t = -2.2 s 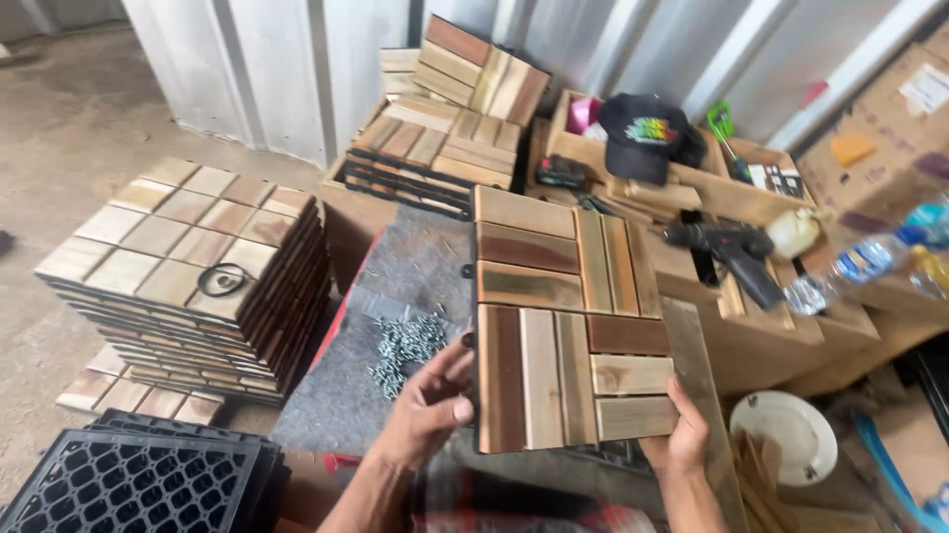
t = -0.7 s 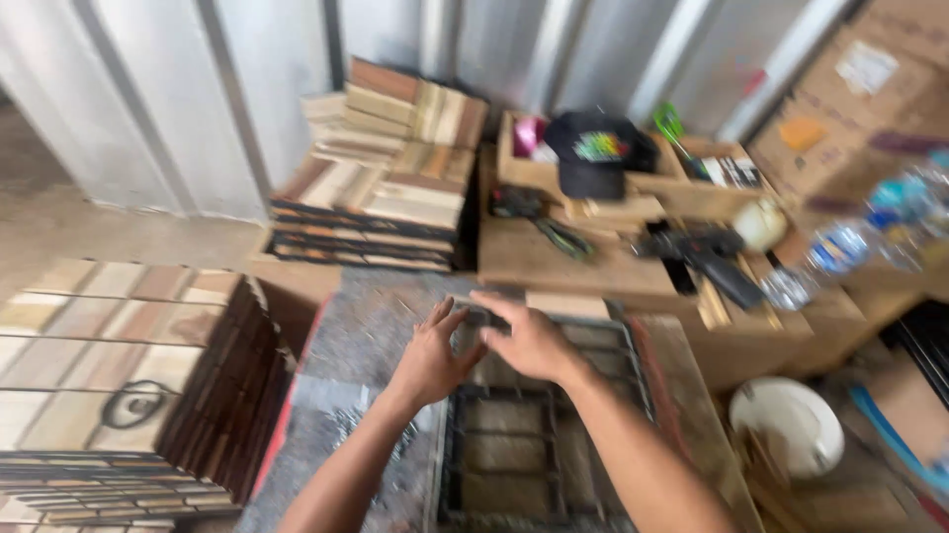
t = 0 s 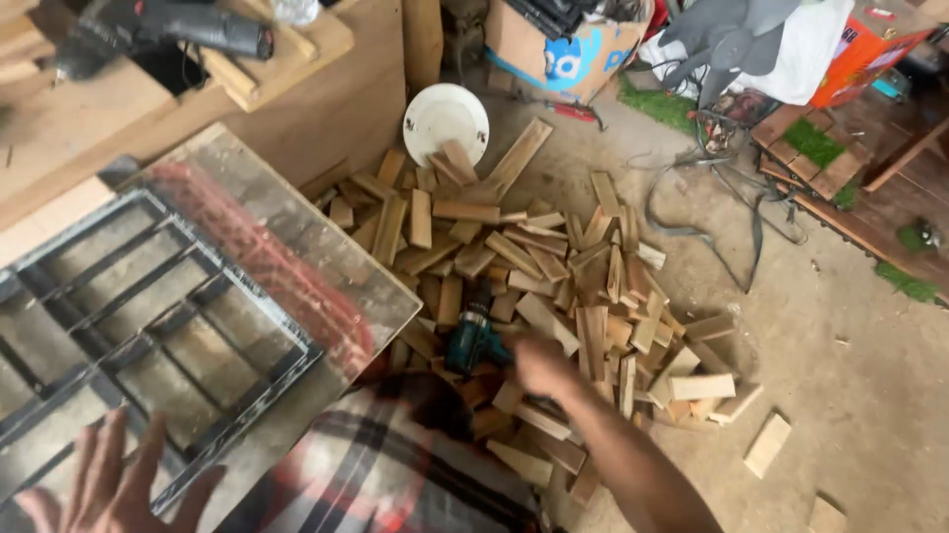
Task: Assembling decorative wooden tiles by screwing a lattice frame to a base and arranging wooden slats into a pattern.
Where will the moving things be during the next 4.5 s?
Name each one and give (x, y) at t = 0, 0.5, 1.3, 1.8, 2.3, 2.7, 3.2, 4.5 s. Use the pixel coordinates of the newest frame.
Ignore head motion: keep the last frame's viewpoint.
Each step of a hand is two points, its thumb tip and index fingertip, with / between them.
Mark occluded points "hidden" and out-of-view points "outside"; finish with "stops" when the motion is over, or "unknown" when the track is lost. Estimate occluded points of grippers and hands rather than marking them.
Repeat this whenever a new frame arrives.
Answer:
bunch of mixed wooden slats: hidden hidden (497, 311) (539, 337) (508, 337) (502, 339) (478, 303) outside
left hand: (224, 472)/(166, 408) (432, 351)/(423, 296) (514, 286)/(512, 296) (585, 312)/(540, 307) (533, 326)/(509, 322) (526, 312)/(500, 315) (482, 292)/(464, 254) outside
right hand: (523, 369)/(499, 339) (473, 357)/(475, 322) (571, 314)/(578, 298) (575, 304)/(579, 304) (595, 320)/(613, 301) (581, 327)/(600, 294) (543, 302)/(521, 266) (169, 311)/(149, 296)

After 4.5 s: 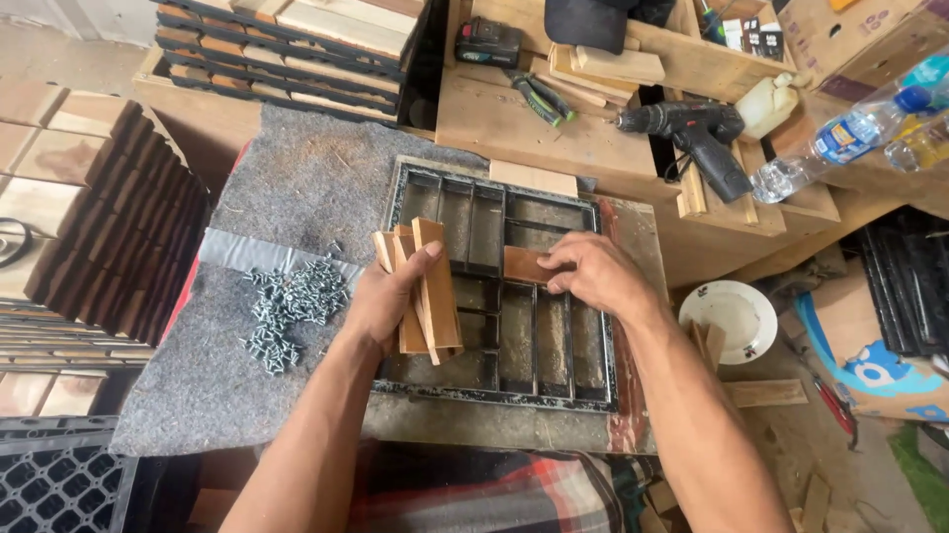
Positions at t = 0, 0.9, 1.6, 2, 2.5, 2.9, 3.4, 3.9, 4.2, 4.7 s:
bunch of mixed wooden slats: (421, 290) (433, 294) (439, 290) stops
orange wooden slat: hidden (544, 268) (517, 242) (519, 242) (558, 235) (549, 236) stops
left hand: (446, 247)/(427, 254) (438, 247)/(437, 258) (451, 239)/(445, 255) (451, 240)/(440, 257) (459, 240)/(448, 256) (459, 241)/(448, 255) (464, 237)/(451, 253) (455, 239)/(450, 247) (452, 255)/(451, 246) (452, 252)/(456, 256)
right hand: (548, 293)/(546, 273) (563, 272)/(554, 253) (579, 258)/(559, 226) (536, 250)/(492, 241) (569, 235)/(556, 216) (555, 232)/(547, 221) (508, 252)/(509, 215) (504, 251)/(509, 213) (452, 308)/(468, 261) (554, 239)/(553, 204)

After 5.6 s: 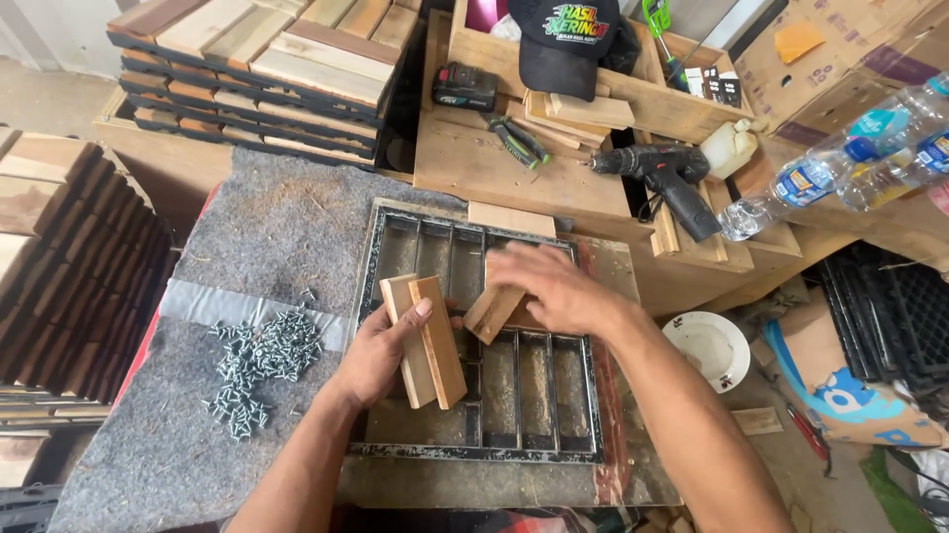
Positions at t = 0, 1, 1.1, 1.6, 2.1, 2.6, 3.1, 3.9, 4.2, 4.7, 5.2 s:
brown streaked wooden slat: (497, 306) (529, 250) stops
light orange wooden slat: hidden hidden hidden (507, 415) (520, 471) (511, 431) (491, 430) (492, 434) (484, 428) (449, 284) (445, 286)
pale cream wooden slat: hidden hidden hidden (415, 357) (404, 352) (406, 351) (407, 348) (402, 344) (338, 337) (351, 334) (356, 331)
left hand: (432, 301)/(437, 306) (435, 298)/(436, 305) (436, 300)/(436, 306) (426, 320)/(442, 298) (409, 318)/(418, 290) (410, 315)/(419, 291) (414, 313)/(422, 292) (407, 307)/(415, 291) (324, 292)/(336, 287) (345, 287)/(364, 301) (350, 284)/(361, 291)
right hand: (533, 306)/(481, 282) (484, 301)/(516, 256) (469, 324)/(492, 277) (519, 374)/(490, 345) (549, 397)/(507, 392) (477, 383)/(528, 354) (482, 411)/(499, 370) (516, 473)/(480, 393) (516, 395)/(467, 397) (438, 268)/(475, 251) (466, 299)/(468, 277)

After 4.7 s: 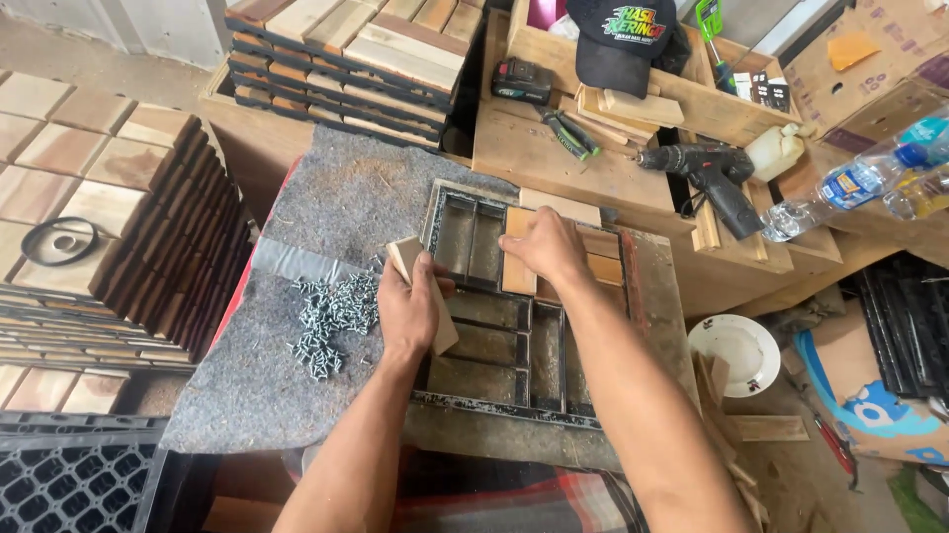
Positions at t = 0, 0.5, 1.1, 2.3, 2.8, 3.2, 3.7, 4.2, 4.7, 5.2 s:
pale cream wooden slat: (424, 295) (427, 293) (436, 290) (486, 225) (492, 225) (493, 221) (488, 241) stops
left hand: (423, 251)/(436, 266) (426, 250)/(431, 258) (442, 247)/(445, 255) (480, 281)/(468, 241) (486, 284)/(459, 240) (454, 288)/(443, 229) (466, 286)/(471, 255) (483, 278)/(466, 248) (462, 282)/(466, 259) (479, 308)/(484, 250)
right hand: (495, 245)/(528, 233) (521, 275)/(522, 256) (520, 296)/(523, 257) (504, 253)/(498, 231) (484, 181)/(504, 163) (512, 169)/(519, 159) (482, 218)/(489, 193) (488, 222)/(487, 197) (496, 275)/(484, 254) (490, 312)/(489, 260)

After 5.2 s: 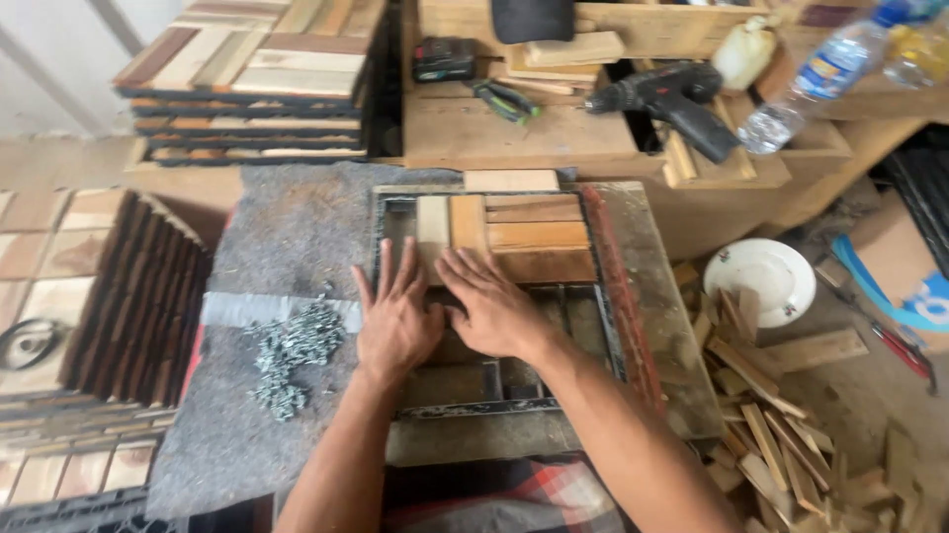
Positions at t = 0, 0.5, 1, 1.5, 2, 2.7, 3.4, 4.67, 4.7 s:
bunch of tan wooden slats: hidden hidden hidden (763, 370) (776, 363) (373, 339) (337, 332) (325, 326) (326, 327)
olive-yellow wooden slat: hidden hidden hidden hidden hidden (546, 314) (498, 315) (390, 255) (393, 256)
left hand: (436, 313)/(429, 253) (478, 317)/(479, 277) (762, 447)/(780, 424) (747, 439)/(761, 428) (826, 408)/(782, 331) (325, 288)/(361, 293) (282, 285)/(318, 292) (278, 278)/(312, 288) (279, 277)/(312, 287)
right hand: (447, 314)/(434, 261) (788, 386)/(784, 367) (731, 405)/(743, 389) (749, 388)/(737, 386) (787, 453)/(800, 422) (583, 348)/(535, 321) (478, 291)/(500, 268) (395, 305)/(392, 266) (395, 307)/(394, 267)

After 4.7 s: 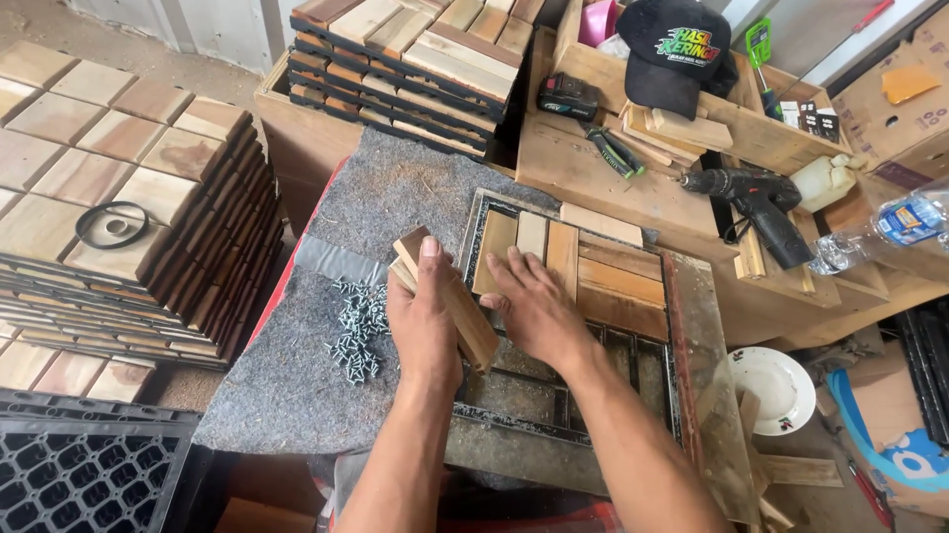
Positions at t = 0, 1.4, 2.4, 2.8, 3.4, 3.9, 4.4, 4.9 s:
bunch of tan wooden slats: (448, 299) (465, 313) (469, 318) (591, 346) (529, 354) (520, 354) (526, 353) (533, 358)
tan-brown wooden slat: hidden hidden hidden hidden (637, 363) (593, 377) stops
left hand: (428, 238)/(442, 257) (474, 254)/(468, 274) (484, 272)/(468, 273) (621, 357)/(603, 299) (564, 300)/(524, 286) (557, 296)/(517, 288) (556, 295)/(516, 286) (572, 301)/(534, 285)
right hand: (485, 302)/(489, 264) (476, 224)/(495, 193) (510, 327)/(493, 295) (558, 397)/(584, 348) (631, 397)/(650, 361) (587, 434)/(590, 380) (592, 442)/(581, 402) (596, 428)/(586, 361)

